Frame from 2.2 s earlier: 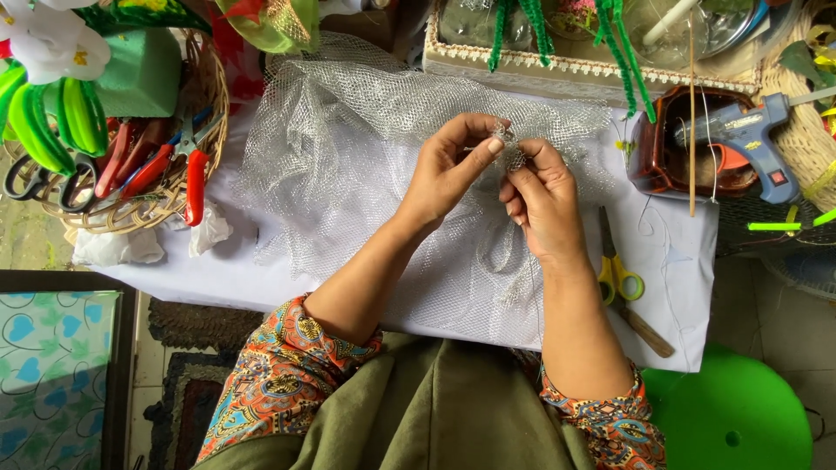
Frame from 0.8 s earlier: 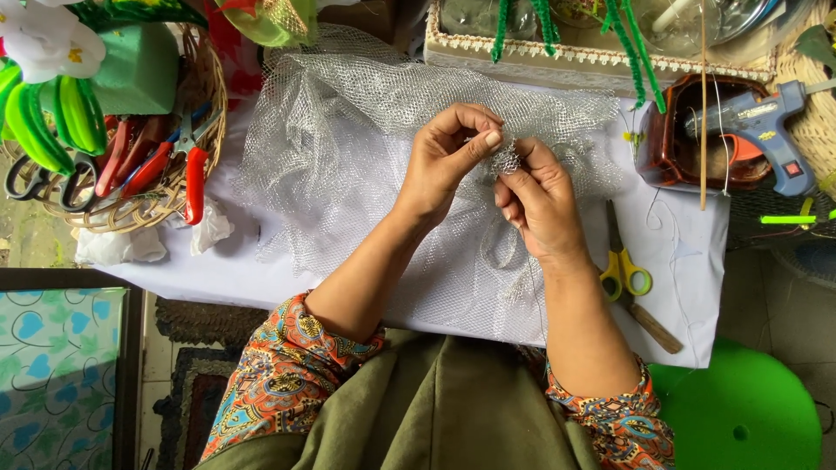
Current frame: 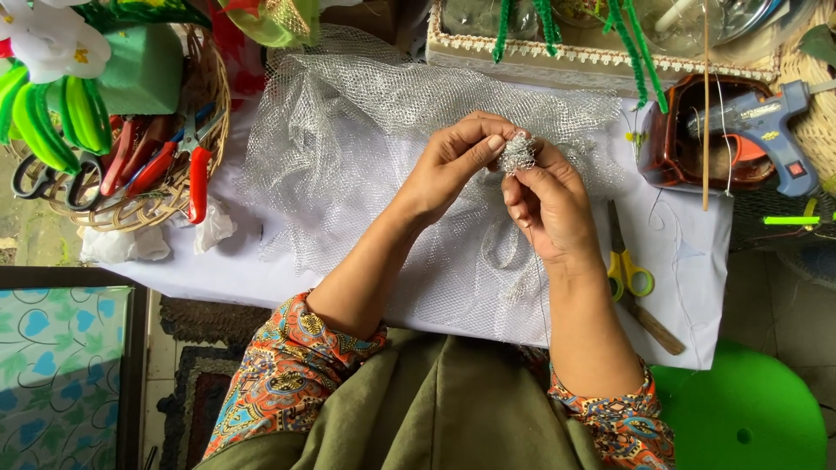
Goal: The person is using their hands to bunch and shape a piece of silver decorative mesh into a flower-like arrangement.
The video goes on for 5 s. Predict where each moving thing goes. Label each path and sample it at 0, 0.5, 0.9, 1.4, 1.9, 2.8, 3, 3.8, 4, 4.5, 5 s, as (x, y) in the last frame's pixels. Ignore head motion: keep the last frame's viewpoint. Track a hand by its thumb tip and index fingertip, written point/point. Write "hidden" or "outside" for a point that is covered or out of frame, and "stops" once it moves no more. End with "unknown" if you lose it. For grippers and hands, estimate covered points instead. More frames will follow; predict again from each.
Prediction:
small silver mesh flower: (517, 154) (512, 159) (515, 165) (515, 196) (505, 209) (526, 217) (525, 215) (534, 232) (526, 227) (521, 246) (519, 247)
left hand: (505, 141)/(520, 136) (501, 147)/(520, 139) (495, 168)/(512, 140) (490, 195)/(506, 176) (488, 203)/(509, 190) (494, 209)/(514, 206) (511, 222)/(515, 212) (505, 235)/(524, 220) (497, 219)/(520, 209) (502, 255)/(512, 214) (508, 259)/(520, 231)
right hand: (517, 166)/(515, 154) (511, 165)/(512, 158) (513, 176)/(517, 177) (515, 207)/(521, 195) (505, 212)/(506, 207) (524, 228)/(518, 207) (520, 217)/(520, 217) (537, 241)/(533, 220) (531, 232)/(537, 229) (527, 248)/(528, 247) (526, 252)/(530, 252)

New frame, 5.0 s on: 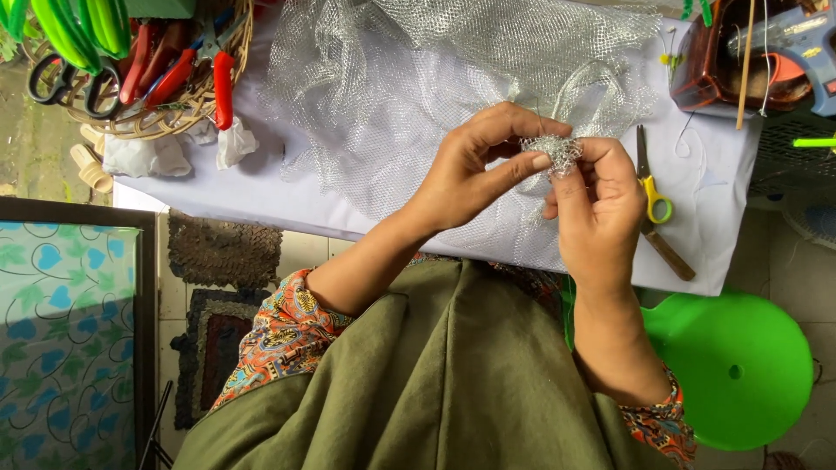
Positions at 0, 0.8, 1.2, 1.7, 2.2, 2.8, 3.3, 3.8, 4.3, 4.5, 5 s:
small silver mesh flower: (556, 151) (547, 149) (546, 141) (557, 140) (554, 141) (541, 138) (537, 140) (534, 139) (536, 138) (533, 140) (531, 144)
left hand: (547, 159)/(561, 130) (537, 148)/(559, 114) (533, 130)/(538, 104) (552, 147)/(551, 112) (532, 132)/(544, 118) (534, 142)/(542, 120) (525, 146)/(539, 122) (510, 127)/(525, 113) (517, 127)/(534, 117) (535, 140)/(536, 121) (533, 135)/(535, 126)
right hand: (562, 159)/(565, 160) (554, 166)/(553, 153) (568, 151)/(561, 152) (576, 148)/(571, 149) (577, 150)/(574, 149) (563, 148)/(561, 147) (552, 154)/(556, 150) (551, 150)/(558, 144) (548, 149)/(555, 147) (543, 147)/(549, 145) (548, 145)/(548, 140)

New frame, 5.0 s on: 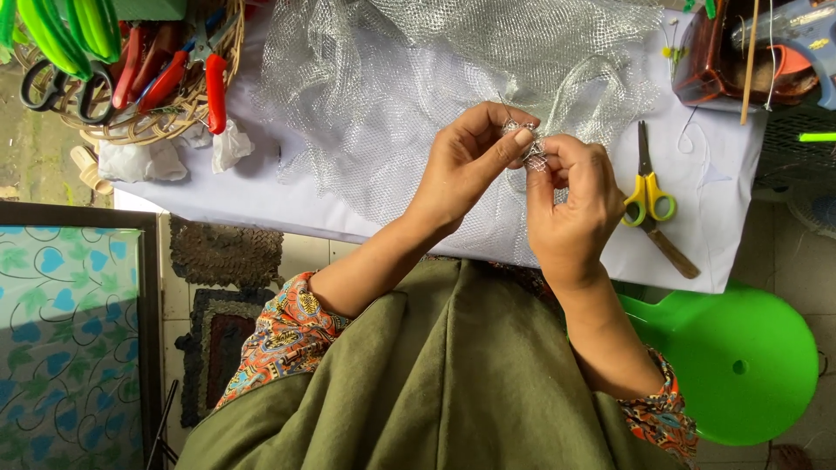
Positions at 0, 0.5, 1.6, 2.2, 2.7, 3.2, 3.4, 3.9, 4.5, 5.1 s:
small silver mesh flower: (529, 145) (543, 144) (550, 148) (554, 147) (553, 151) (555, 146) (559, 150) (544, 138) (560, 144) (575, 150)
left hand: (531, 136)/(533, 126) (538, 137)/(545, 124) (534, 141)/(542, 123) (531, 129)/(540, 106) (540, 121)/(537, 143) (543, 123)/(538, 137) (552, 127)/(552, 117) (532, 107)/(519, 119) (557, 130)/(544, 124) (557, 162)/(565, 135)
right hand: (546, 146)/(546, 141) (554, 150)/(557, 150) (554, 158)/(557, 150) (555, 160)/(567, 148) (554, 156)/(558, 144) (561, 153)/(577, 144) (560, 167)/(570, 139) (561, 156)/(560, 153) (558, 154)/(571, 135) (574, 154)/(581, 146)

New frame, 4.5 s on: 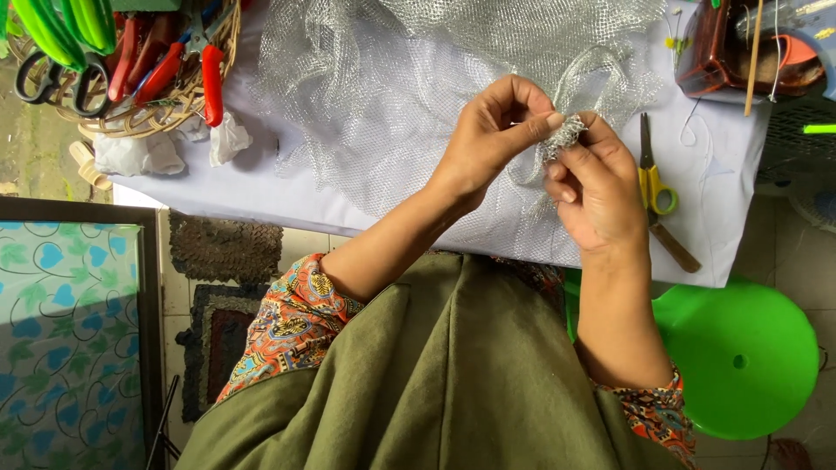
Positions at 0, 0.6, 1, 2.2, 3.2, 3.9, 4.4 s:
small silver mesh flower: (563, 134) (578, 141) (549, 131) (483, 83) (509, 100) (524, 104) (582, 105)
left hand: (560, 120)/(547, 114) (560, 153)/(568, 125) (550, 152)/(545, 118) (475, 97)/(468, 82) (504, 108)/(504, 106) (520, 105)/(517, 106) (536, 114)/(562, 93)
right hand: (561, 145)/(574, 126) (577, 145)/(584, 136) (559, 137)/(567, 135) (531, 162)/(535, 134) (533, 91)/(535, 93) (525, 132)/(537, 117) (576, 123)/(593, 100)

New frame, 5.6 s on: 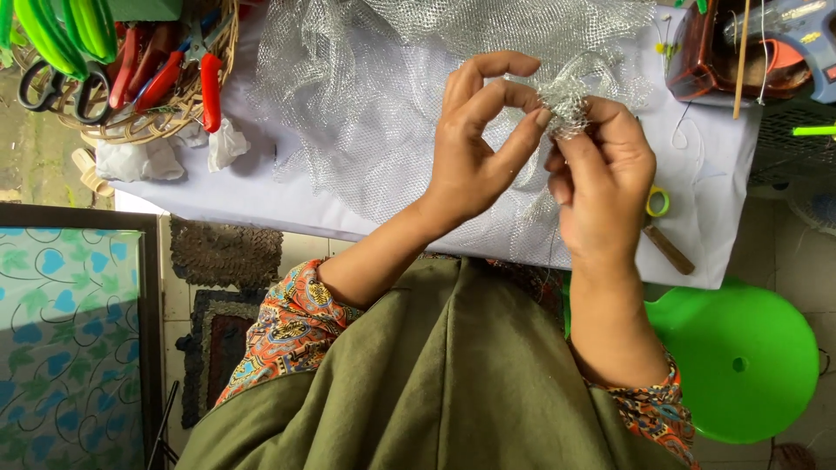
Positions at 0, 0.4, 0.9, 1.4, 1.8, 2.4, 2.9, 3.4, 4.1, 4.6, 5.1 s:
small silver mesh flower: (564, 107) (569, 111) (560, 114) (563, 125) (563, 131) (550, 134) (554, 133) (556, 137) (561, 132) (552, 148) (569, 159)
left hand: (541, 112)/(535, 117) (537, 125)/(537, 122) (539, 123)/(528, 80) (538, 126)/(539, 87) (534, 128)/(549, 112) (543, 105)/(529, 114) (540, 109)/(542, 123) (534, 126)/(537, 117) (528, 130)/(525, 120) (529, 129)/(529, 127) (528, 156)/(548, 153)
right hand: (565, 125)/(572, 111) (571, 134)/(578, 117) (575, 139)/(580, 124) (565, 141)/(573, 129) (560, 146)/(563, 137) (546, 147)/(569, 140) (553, 134)/(559, 132) (557, 144)/(567, 133) (553, 133)/(558, 132) (558, 148)/(553, 150) (566, 159)/(563, 155)

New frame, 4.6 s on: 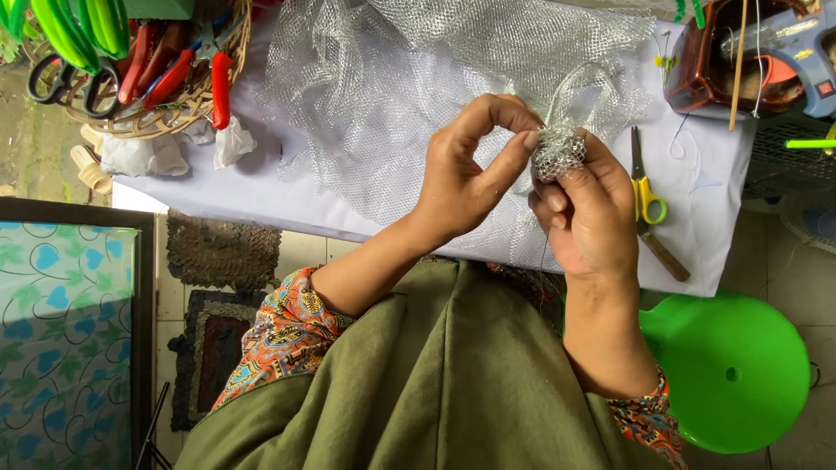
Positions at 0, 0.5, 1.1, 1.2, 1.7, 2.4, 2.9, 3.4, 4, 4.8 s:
small silver mesh flower: (558, 151) (574, 162) (573, 168) (574, 169) (571, 170) (565, 179) (565, 174) (573, 171) (567, 163) (551, 165)
left hand: (536, 132)/(537, 130) (535, 157)/(555, 155) (538, 157)/(541, 162) (538, 159)/(542, 164) (545, 188)/(542, 174) (554, 179)/(562, 154) (553, 175)/(562, 142) (543, 172)/(562, 132) (546, 158)/(549, 110) (539, 150)/(549, 142)
right hand: (562, 152)/(558, 154) (570, 163)/(567, 159) (566, 166)/(569, 166) (566, 167)/(569, 165) (567, 171)/(565, 167) (566, 183)/(553, 162) (590, 188)/(584, 179) (585, 182)/(583, 167) (580, 180)/(584, 174) (574, 170)/(571, 169)

